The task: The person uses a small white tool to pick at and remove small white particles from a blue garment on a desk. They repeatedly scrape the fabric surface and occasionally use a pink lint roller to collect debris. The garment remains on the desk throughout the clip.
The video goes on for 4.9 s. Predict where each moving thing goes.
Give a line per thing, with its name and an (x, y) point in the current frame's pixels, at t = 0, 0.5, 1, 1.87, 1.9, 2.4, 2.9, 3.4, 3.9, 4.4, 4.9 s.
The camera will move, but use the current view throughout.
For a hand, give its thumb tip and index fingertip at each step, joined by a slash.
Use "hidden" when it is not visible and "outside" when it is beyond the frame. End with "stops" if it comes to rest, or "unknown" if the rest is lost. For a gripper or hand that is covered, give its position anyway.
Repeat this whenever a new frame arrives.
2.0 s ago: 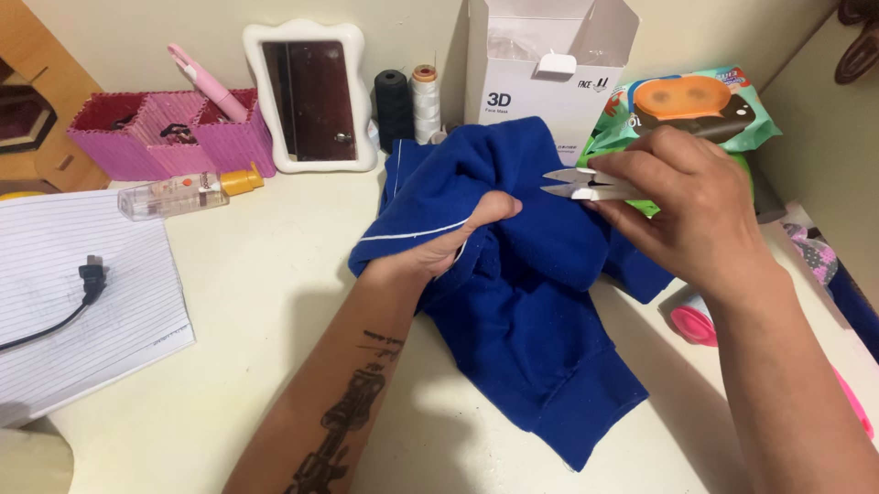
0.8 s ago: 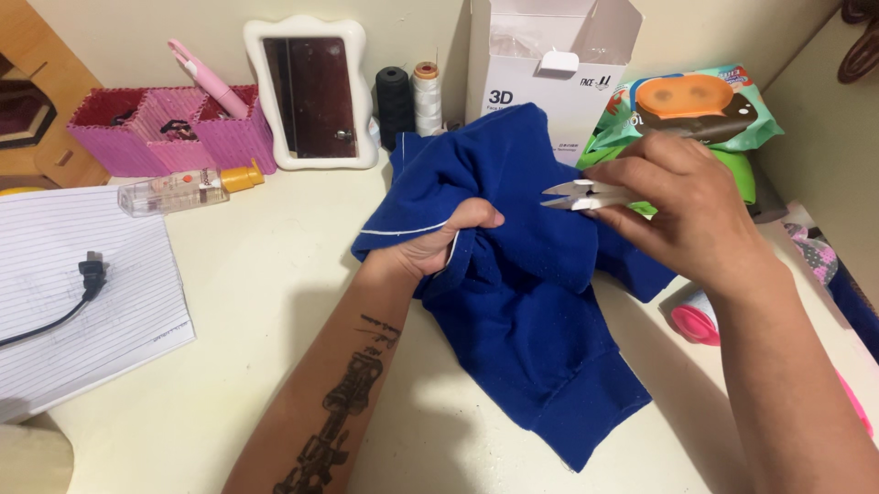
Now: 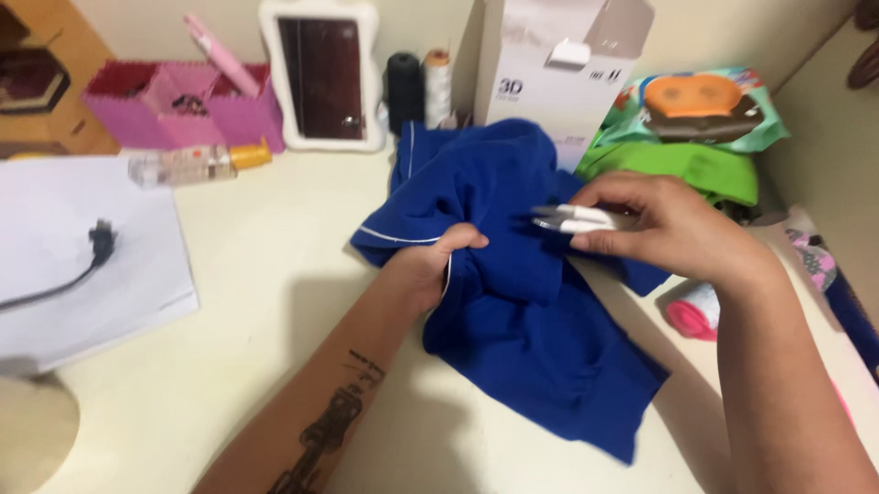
white thread snips: (578, 220) (543, 296) (581, 270) (520, 315) (532, 300) (549, 235) (535, 238) (533, 243) (574, 247) (563, 256) (557, 241)
left hand: (484, 239)/(496, 239) (513, 246)/(525, 250) (490, 261)/(508, 260) (491, 247)/(505, 246) (490, 247)/(505, 247) (481, 246)/(492, 236) (483, 256)/(480, 237) (478, 262)/(485, 246) (495, 263)/(498, 254) (469, 232)/(491, 234) (494, 262)/(506, 251)
right hand: (580, 244)/(570, 216) (544, 322)/(533, 294) (575, 294)/(573, 260) (524, 331)/(515, 297) (535, 319)/(526, 283) (553, 255)/(546, 229) (539, 257)/(529, 227) (538, 260)/(528, 233) (581, 277)/(563, 247) (577, 280)/(559, 257) (561, 261)/(545, 234)

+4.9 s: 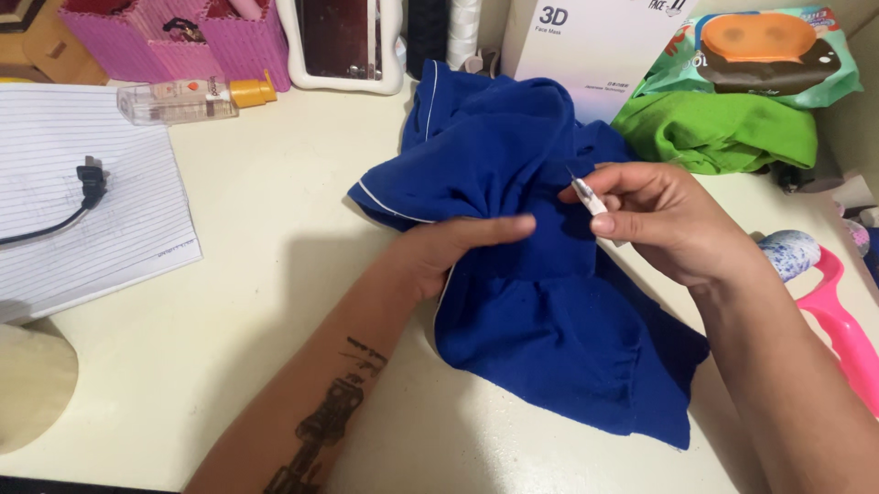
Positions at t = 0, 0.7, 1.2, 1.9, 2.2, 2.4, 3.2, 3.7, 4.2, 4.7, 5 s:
white thread snips: (593, 203) (577, 198) (584, 200) (566, 203) (570, 202) (566, 202) (598, 193) (592, 202) (583, 192) (588, 192) (614, 178)
left hand: (520, 225)/(531, 211) (505, 218)/(516, 218) (507, 215)/(520, 217) (510, 200)/(530, 207) (510, 199)/(526, 199) (509, 204)/(527, 209) (498, 233)/(508, 224) (494, 235)/(509, 221) (499, 234)/(508, 221) (502, 238)/(513, 229) (496, 230)/(511, 227)
right hand: (596, 226)/(580, 194) (582, 219)/(578, 178) (587, 218)/(586, 192) (571, 218)/(571, 192) (573, 218)/(577, 187) (574, 217)/(576, 192) (597, 219)/(588, 178) (594, 228)/(587, 193) (587, 219)/(585, 186) (589, 218)/(584, 187) (609, 206)/(606, 173)

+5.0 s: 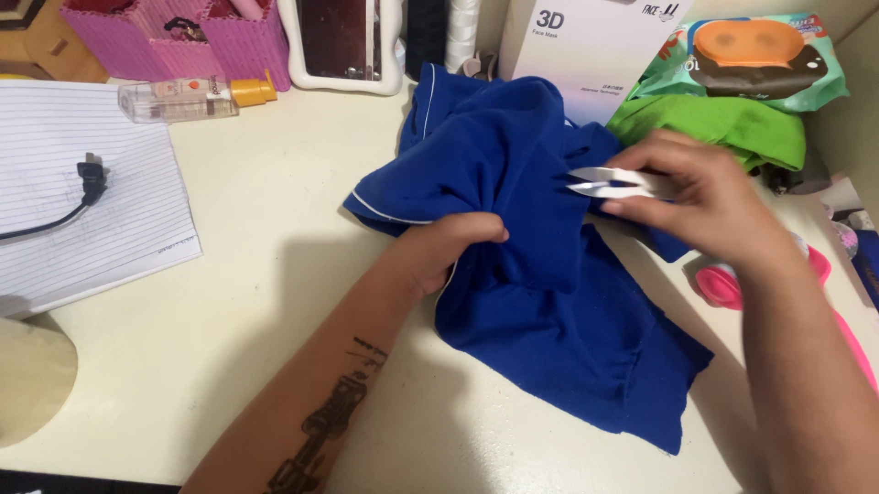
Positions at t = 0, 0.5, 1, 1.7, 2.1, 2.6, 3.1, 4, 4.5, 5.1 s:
blue garment with white piping: (533, 258) (537, 258) (541, 258) (543, 262) (568, 249) (594, 235) (584, 244) (581, 264) (576, 264) (582, 268)
white thread snips: (615, 182) (595, 206) (610, 209) (612, 226) (707, 213) (786, 153) (761, 147) (584, 182) (591, 184) (562, 192)
left hand: (499, 232)/(513, 230) (502, 232)/(511, 233) (506, 222)/(522, 226) (519, 227)/(538, 228) (522, 172)/(545, 163) (491, 117)/(530, 111) (509, 162)/(532, 157) (500, 159)/(536, 172) (486, 173)/(500, 185) (488, 215)/(516, 203)
right hand: (611, 210)/(608, 177) (595, 232)/(587, 194) (615, 240)/(604, 203) (614, 256)/(600, 221) (694, 243)/(698, 208) (772, 153)/(765, 129) (749, 171)/(790, 132) (580, 209)/(585, 164) (585, 213)/(590, 158) (563, 210)/(568, 174)

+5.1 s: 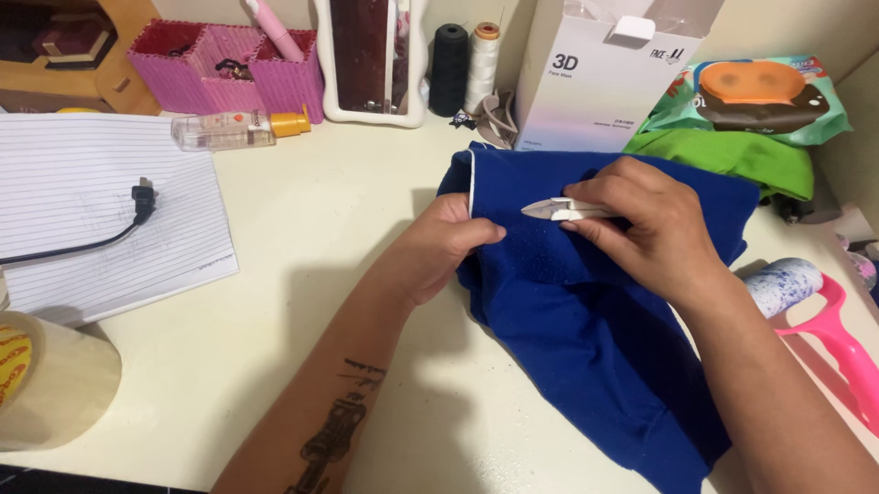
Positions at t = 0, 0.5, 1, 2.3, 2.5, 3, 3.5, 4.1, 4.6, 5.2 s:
blue garment with white piping: (588, 281) (589, 288) (593, 245) (579, 280) (575, 283) (573, 280) stops
white thread snips: (567, 210) (577, 212) (583, 310) (632, 208) (610, 200) (583, 198) (584, 200) (594, 196) (557, 198) (566, 202)
left hand: (499, 232)/(525, 221) (518, 241)/(537, 224) (514, 189)/(529, 173) (527, 180)/(537, 182) (522, 192)/(535, 188) (518, 197)/(529, 199) (520, 203)/(531, 206) (500, 212)/(509, 200) (502, 212)/(507, 208) (499, 217)/(507, 212)
right hand: (569, 227)/(573, 194) (579, 231)/(589, 199) (574, 331)/(573, 314) (624, 227)/(639, 188) (604, 220)/(619, 186) (581, 216)/(588, 182) (580, 217)/(591, 184) (586, 216)/(599, 183) (552, 217)/(561, 186) (564, 219)/(569, 190)

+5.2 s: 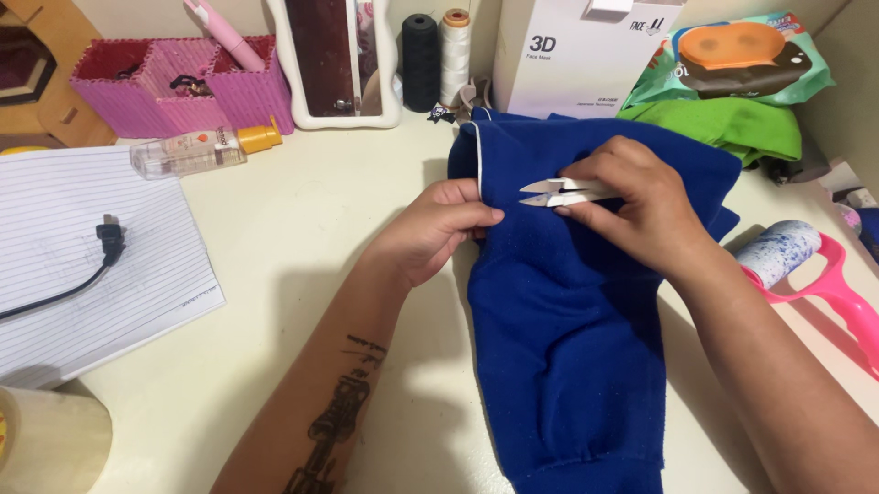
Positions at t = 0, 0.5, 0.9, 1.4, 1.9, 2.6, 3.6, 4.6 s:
white thread snips: (566, 192) (563, 193) (554, 187) (546, 182) (549, 177) (557, 174) (573, 168) (562, 175)
left hand: (496, 214)/(503, 208) (495, 206)/(502, 199) (509, 204)/(514, 194) (518, 202)/(523, 183) (523, 198)/(527, 179) (527, 205)/(534, 176) (522, 218)/(539, 172) (520, 209)/(529, 183)
right hand: (565, 210)/(568, 179) (562, 212)/(565, 177) (553, 205)/(560, 175) (553, 199)/(560, 168) (551, 192)/(562, 166) (555, 194)/(566, 162) stops

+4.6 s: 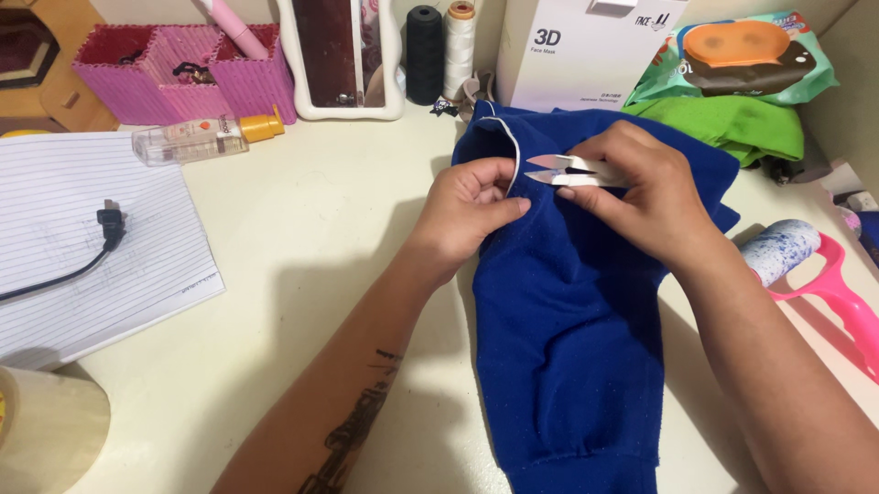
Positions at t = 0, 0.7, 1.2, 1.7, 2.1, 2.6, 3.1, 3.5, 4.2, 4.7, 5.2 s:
white thread snips: (571, 172) (576, 173) (571, 176) (581, 174) (575, 177) (565, 176) (562, 179) (557, 180) (564, 192) (568, 187) (575, 176)
left hand: (527, 205)/(537, 179) (516, 213)/(528, 192) (516, 215)/(528, 194) (496, 227)/(513, 205) (520, 210)/(529, 192) (513, 208)/(523, 196) (511, 210)/(519, 196) (513, 213)/(521, 197) (513, 211)/(521, 182) (513, 213)/(521, 184) (511, 211)/(519, 176)
right hand: (568, 192)/(577, 162) (576, 196)/(577, 158) (572, 195)/(577, 166) (577, 198)/(577, 162) (576, 202)/(573, 168) (567, 197)/(566, 160) (567, 197)/(567, 164) (564, 195)/(564, 165) (568, 212)/(569, 179) (568, 205)/(572, 170) (573, 196)/(578, 163)

